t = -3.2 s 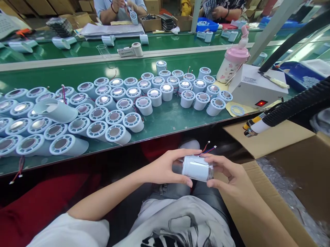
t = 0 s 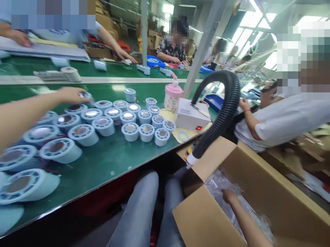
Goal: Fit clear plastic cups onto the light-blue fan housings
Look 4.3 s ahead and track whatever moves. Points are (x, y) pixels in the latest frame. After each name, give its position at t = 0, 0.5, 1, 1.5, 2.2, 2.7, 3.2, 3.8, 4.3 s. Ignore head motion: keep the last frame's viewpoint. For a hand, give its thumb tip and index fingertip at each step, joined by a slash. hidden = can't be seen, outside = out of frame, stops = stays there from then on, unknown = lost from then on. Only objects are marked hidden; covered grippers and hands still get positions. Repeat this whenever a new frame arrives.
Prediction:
light-blue fan housing: (114, 115) (95, 143) (124, 166) (132, 227) (142, 222) (143, 235) (141, 243) outside (141, 246)
clear plastic cup: hidden hidden hidden (142, 218) outside outside outside outside outside

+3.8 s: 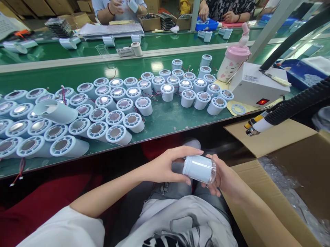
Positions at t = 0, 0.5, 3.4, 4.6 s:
light-blue fan housing: (198, 169) (198, 167) (176, 65) (176, 65)
clear plastic cup: (206, 171) (206, 169) (176, 67) (176, 67)
light-blue fan housing: (144, 106) (144, 106) (171, 125) (195, 162)
clear plastic cup: hidden hidden (243, 164) (202, 165)
left hand: (192, 188)/(205, 154) (195, 185)/(203, 154) (177, 138)/(175, 120) (196, 182)/(203, 154)
right hand: (210, 153)/(201, 168) (211, 155)/(195, 173) (248, 165)/(231, 159) (206, 159)/(212, 170)

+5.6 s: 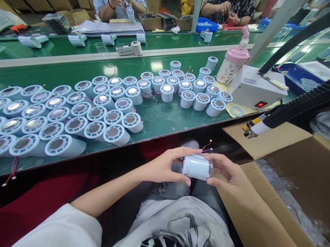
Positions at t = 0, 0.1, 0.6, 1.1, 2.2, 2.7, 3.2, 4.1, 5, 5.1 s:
light-blue fan housing: (195, 167) (196, 168) (197, 169) (197, 170) hidden (199, 149) (188, 144) (191, 165) (199, 170) (199, 170)
clear plastic cup: hidden hidden hidden hidden hidden hidden (292, 185) (200, 169) (206, 171) (207, 172)
right hand: (206, 178)/(205, 160) (207, 177)/(205, 159) (210, 167)/(204, 159) (212, 158)/(201, 166) unknown

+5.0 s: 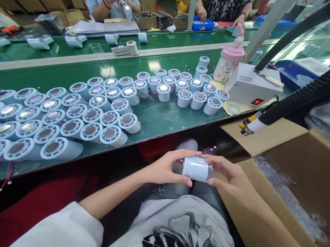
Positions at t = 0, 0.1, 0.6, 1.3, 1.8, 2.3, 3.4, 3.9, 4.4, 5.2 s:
light-blue fan housing: (196, 169) (196, 169) (197, 171) (197, 172) (197, 170) (198, 172) hidden (185, 62) stops
clear plastic cup: (203, 170) (204, 171) (205, 173) (205, 174) (204, 171) (205, 174) hidden (184, 65) stops
light-blue fan housing: hidden hidden hidden hidden hidden hidden (154, 96) (139, 114) (170, 140) (191, 162)
clear plastic cup: hidden hidden hidden hidden hidden hidden hidden hidden (217, 160) (196, 164)
right hand: (207, 179)/(204, 163) (208, 178)/(204, 162) (210, 166)/(204, 161) (207, 156)/(199, 173) (216, 162)/(196, 165) (206, 184)/(204, 161) unknown

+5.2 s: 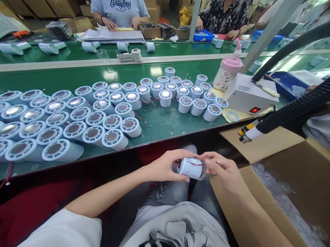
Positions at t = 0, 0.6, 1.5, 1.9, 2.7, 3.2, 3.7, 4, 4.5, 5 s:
light-blue fan housing: (191, 167) (191, 169) (193, 171) (201, 157) (217, 147) (211, 160) (213, 169) (213, 175) (210, 179) (209, 181)
clear plastic cup: (196, 169) (198, 171) (200, 173) (208, 162) (234, 151) (239, 169) (237, 175) (230, 178) (226, 182) (222, 185)
left hand: (191, 185)/(199, 158) (189, 189)/(198, 155) (188, 193)/(200, 157) (202, 169)/(205, 143) (226, 152)/(230, 137) (220, 171)/(232, 162) (214, 186)/(231, 170) (209, 199)/(227, 157) (204, 204)/(224, 161) (202, 203)/(225, 168)
right hand: (205, 161)/(206, 175) (200, 182)/(199, 165) (205, 166)/(200, 163) (217, 158)/(209, 156) (240, 149)/(228, 149) (250, 159)/(235, 160) (241, 166)/(227, 161) (235, 178)/(226, 166) (227, 194)/(225, 172) (229, 172)/(219, 177)

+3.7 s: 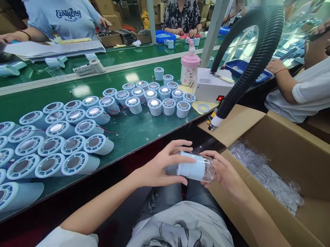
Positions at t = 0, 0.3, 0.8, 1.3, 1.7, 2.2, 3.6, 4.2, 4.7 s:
light-blue fan housing: (192, 167) (189, 174) (185, 180) (184, 182) (183, 183) (179, 179) hidden (97, 85) (97, 85)
clear plastic cup: (204, 169) (197, 176) (194, 181) (193, 184) (191, 184) (187, 180) hidden (100, 88) (100, 88)
light-blue fan housing: (98, 144) (98, 144) (98, 144) (98, 144) (98, 144) (98, 144) (98, 144) (93, 152) (153, 172)
left hand: (187, 187)/(197, 167) (184, 202)/(192, 155) (180, 209)/(190, 159) (179, 208)/(192, 167) (176, 207)/(190, 168) (177, 200)/(184, 165) unknown
right hand: (209, 159)/(200, 157) (203, 174)/(196, 163) (200, 191)/(196, 169) (199, 168)/(194, 175) (193, 163)/(188, 183) (200, 170)/(184, 175) unknown

